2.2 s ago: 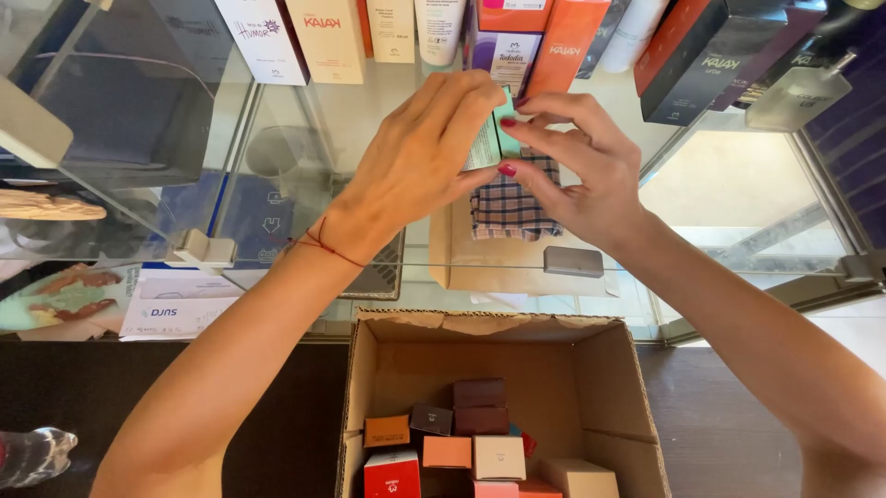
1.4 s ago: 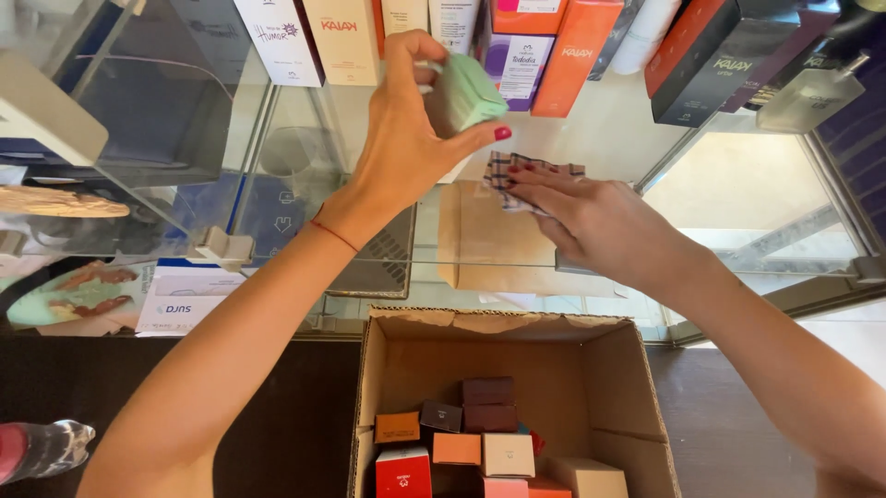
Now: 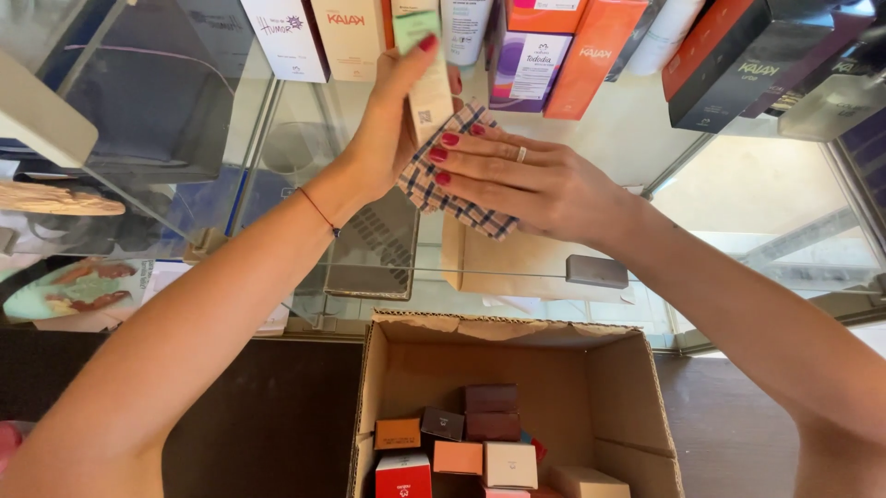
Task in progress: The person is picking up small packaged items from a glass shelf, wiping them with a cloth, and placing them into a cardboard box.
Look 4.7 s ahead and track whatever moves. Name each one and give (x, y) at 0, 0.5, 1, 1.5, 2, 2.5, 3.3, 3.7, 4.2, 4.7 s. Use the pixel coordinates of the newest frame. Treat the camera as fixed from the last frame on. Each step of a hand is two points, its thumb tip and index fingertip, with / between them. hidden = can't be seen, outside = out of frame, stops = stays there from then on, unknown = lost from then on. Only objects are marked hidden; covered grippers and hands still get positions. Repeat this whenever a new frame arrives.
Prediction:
mint green carton: (425, 77) (464, 73) (442, 78) (480, 117) (475, 112) (488, 100) (323, 84) (320, 98) (313, 67) (313, 54)
plaid cloth: (457, 177) (465, 146) (511, 91) (534, 129) (568, 61) (509, 159) (511, 134) (507, 135) (502, 140) (514, 127)
left hand: (435, 45)/(435, 66) (427, 44)/(506, 85) (450, 58)/(448, 12) (483, 76)/(497, 54) (469, 74)/(469, 25) (475, 87)/(476, 31) (295, 54)/(301, 24) (293, 105)/(309, 10) (253, 63)/(280, 3) (251, 53)/outside
right hand: (474, 198)/(448, 183) (476, 160)/(457, 135) (515, 126)/(500, 136) (525, 118)/(537, 103) (579, 83)/(588, 66) (522, 141)/(522, 124) (535, 129)/(530, 109) (535, 131)/(505, 97) (530, 135)/(530, 120) (546, 123)/(573, 121)

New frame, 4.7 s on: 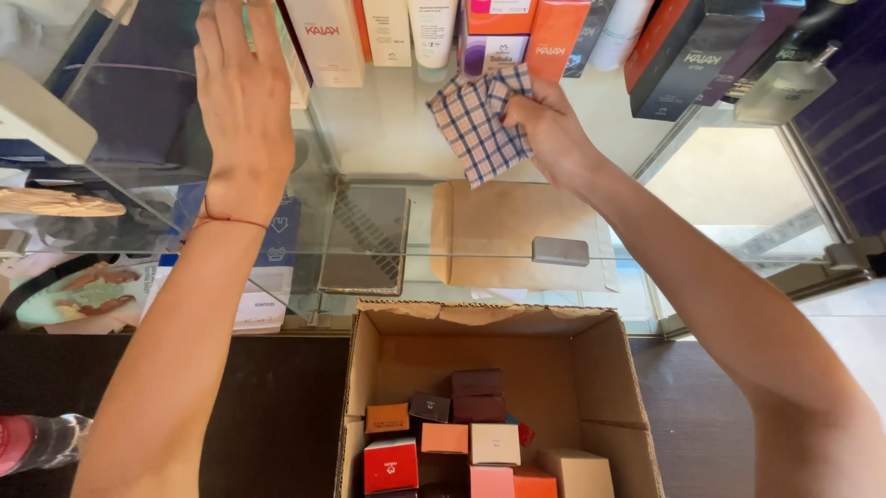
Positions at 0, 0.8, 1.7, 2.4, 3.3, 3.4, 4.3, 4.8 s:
mint green carton: (292, 62) (256, 57) stops
plaid cloth: (480, 122) (526, 193) (526, 193) (526, 193) (433, 94) (425, 114) (479, 92) (444, 115)
dark purple box with violet patch: (476, 382) (476, 382) (482, 363) (451, 136) (421, 134) (420, 131) (419, 99) (402, 114)
left hand: (235, 63)/outside (495, 171)/(499, 148) (469, 160)/(481, 148) (421, 98)/(494, 138) (386, 56)/(459, 72) (368, 47)/(461, 85) (448, 124)/(432, 79) (437, 125)/(435, 87)
right hand: (510, 117)/(533, 114) (485, 407)/(473, 393) (491, 365)/(468, 328) (494, 131)/(489, 90) (434, 148)/(417, 78) (411, 195)/(398, 106) (490, 109)/(479, 68) (462, 146)/(444, 93)

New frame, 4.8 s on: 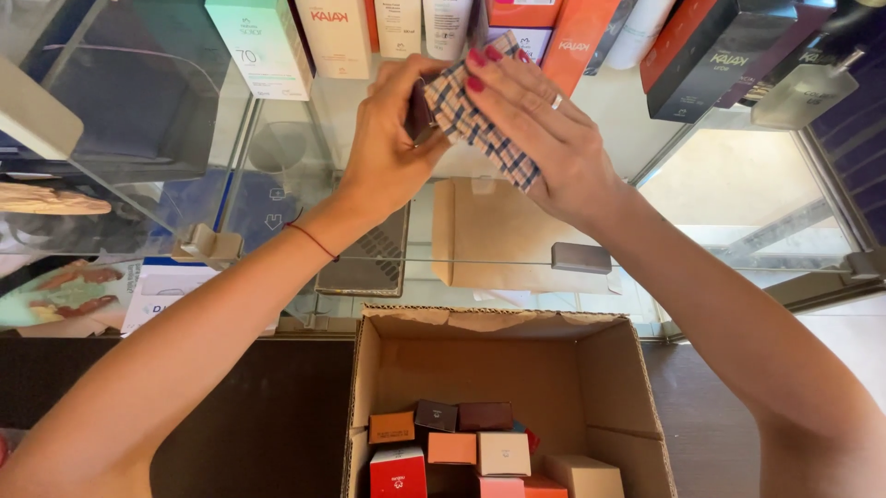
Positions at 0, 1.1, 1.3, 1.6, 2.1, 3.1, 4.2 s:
plaid cloth: (478, 113) (497, 105) (487, 101) (525, 90) (536, 78) (492, 122) (813, 207)
dark purple box with violet patch: (422, 111) (435, 104) (425, 96) (465, 93) (462, 90) (429, 95) (764, 167)
left hand: (458, 122)/(459, 83) (480, 121)/(447, 54) (468, 114)/(437, 64) (486, 121)/(438, 70) (472, 111)/(458, 53) (466, 127)/(390, 42) (490, 153)/(488, 68)
right hand: (491, 147)/(473, 90) (528, 129)/(499, 61) (534, 138)/(488, 62) (518, 100)/(500, 83) (512, 102)/(512, 63) (521, 138)/(486, 96) (815, 197)/(816, 170)

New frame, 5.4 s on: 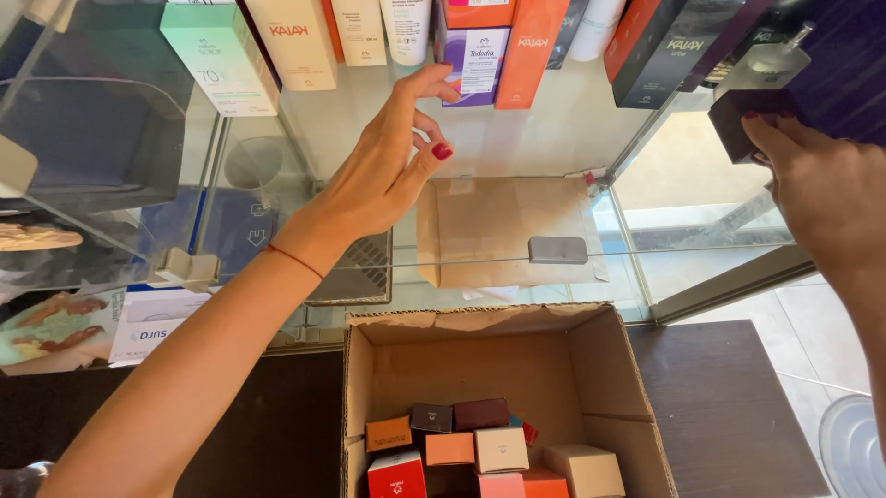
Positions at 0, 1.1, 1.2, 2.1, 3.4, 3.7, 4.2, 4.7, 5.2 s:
plaid cloth: hidden (478, 390) (477, 386) (621, 261) (445, 128) (418, 161) (468, 113) (471, 112) (484, 77)
maroon box with pale pink face: (480, 414) (469, 411) (469, 405) (527, 288) (423, 110) (434, 98) (417, 101) (430, 121) (429, 107)
left hand: (447, 141)/(449, 77) (429, 161)/(422, 152) (427, 160)/(418, 160) (434, 143)/(476, 169) (394, 43)/(481, 81) (392, 41)/(484, 98) (368, 35)/(472, 62) (478, 141)/(474, 77) (437, 98)/(410, 93)
right hand: (773, 143)/(753, 126) (478, 409)/(473, 388) (480, 405)/(466, 382) (558, 261)/(530, 214) (468, 161)/(453, 110) (436, 172)/(401, 156) (518, 119)/(459, 91) (506, 123)/(462, 86) (501, 109)/(475, 33)

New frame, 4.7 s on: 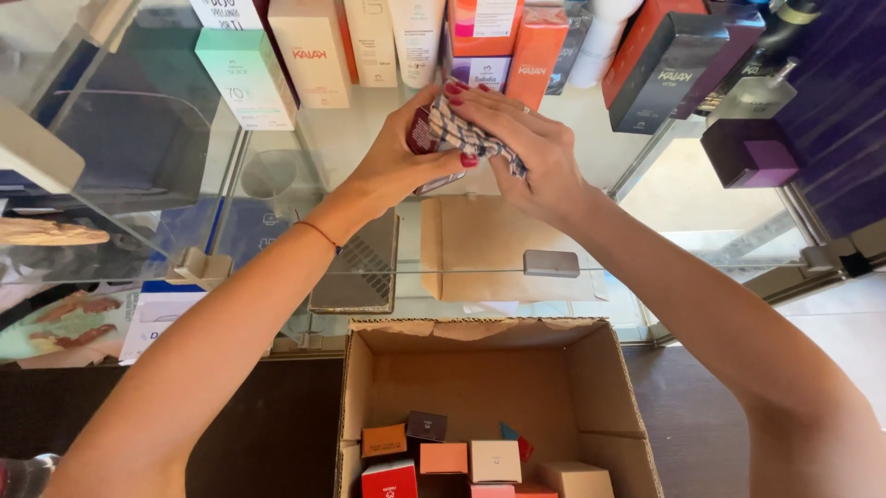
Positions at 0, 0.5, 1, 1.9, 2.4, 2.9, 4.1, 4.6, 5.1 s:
plaid cloth: (471, 131) (479, 99) (453, 128) (471, 153) (498, 101) (507, 112) (535, 216) (634, 208) (651, 194)
maroon box with pale pink face: (432, 138) (431, 125) (400, 99) (453, 106) (459, 114) (451, 124) (494, 181) (619, 180) (788, 141)
left hand: (477, 158)/(475, 100) (439, 118)/(415, 112) (404, 97)/(377, 76) (469, 130)/(426, 93) (463, 133)/(455, 85) (472, 164)/(408, 52) (498, 202)/(482, 112) (484, 158)/(492, 118) (496, 170)/(514, 172)
right hand: (503, 142)/(462, 108) (499, 129)/(475, 60) (467, 146)/(474, 155) (481, 147)/(475, 120) (516, 73)/(488, 84) (496, 98)/(474, 82) (530, 223)/(521, 187) (621, 210)/(646, 177) (807, 168)/(793, 140)

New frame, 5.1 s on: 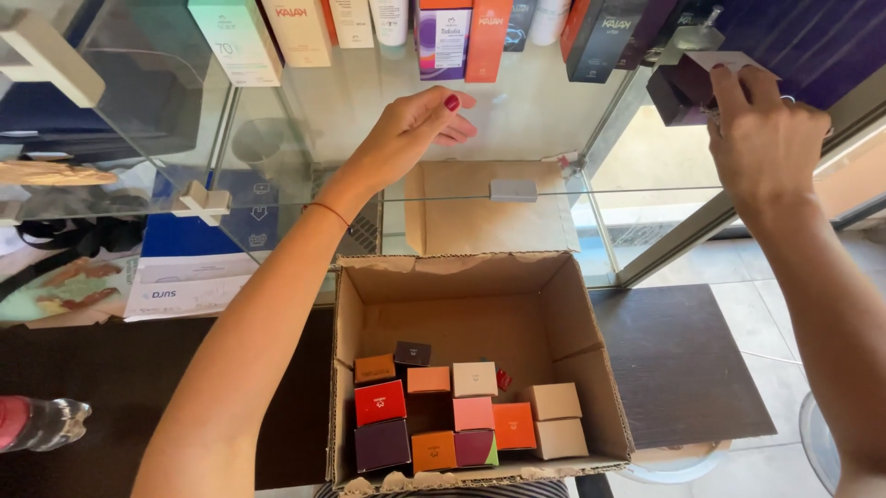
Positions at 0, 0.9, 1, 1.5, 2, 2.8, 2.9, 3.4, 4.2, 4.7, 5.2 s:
plaid cloth: (603, 137) (629, 110) (560, 107) (504, 129) (523, 128) stops
beige carton: (554, 401) (554, 401) (554, 401) (554, 401) (554, 401) (554, 401) (554, 401) (540, 397) (524, 321) (508, 195) (427, 118)
beige carton: (561, 437) (561, 437) (561, 437) (561, 437) (561, 437) (561, 437) (561, 437) (546, 433) (530, 381) stops
red-orange carton: (514, 426) (514, 426) (514, 426) (514, 426) (514, 426) (495, 312) (496, 316) (501, 296) stops
cream carton: (475, 379) (475, 379) (475, 379) (481, 385) (475, 357) (464, 316) (466, 316) (469, 310) (466, 295) stops
pink carton: (473, 412) (473, 412) (473, 412) (473, 407) (478, 406) (477, 361) (478, 363) (474, 349) (466, 323) stops
magenta and green carton: (476, 447) (476, 447) (476, 447) (470, 447) (473, 442) (484, 392) (484, 393) (474, 380) (467, 351) stops
left hand: (455, 100)/(475, 110) (464, 128)/(473, 120) (454, 127)/(468, 123) (469, 440)/(497, 378) (472, 456)/(491, 375) (489, 393)/(485, 336) (490, 391)/(482, 347) (474, 403)/(478, 348) (435, 361)/(434, 293) (532, 269)/(490, 140) (440, 155)/(423, 73)
right hand: (734, 105)/(718, 78) (628, 57)/(648, 65) (543, 84)/(585, 133) (477, 138)/(485, 125) (525, 457)/(495, 374) (500, 341)/(496, 294) (506, 372)/(506, 297) (570, 444)/(515, 406) (547, 332)/(530, 330) (524, 203)/(516, 149) (450, 114)/(436, 71)

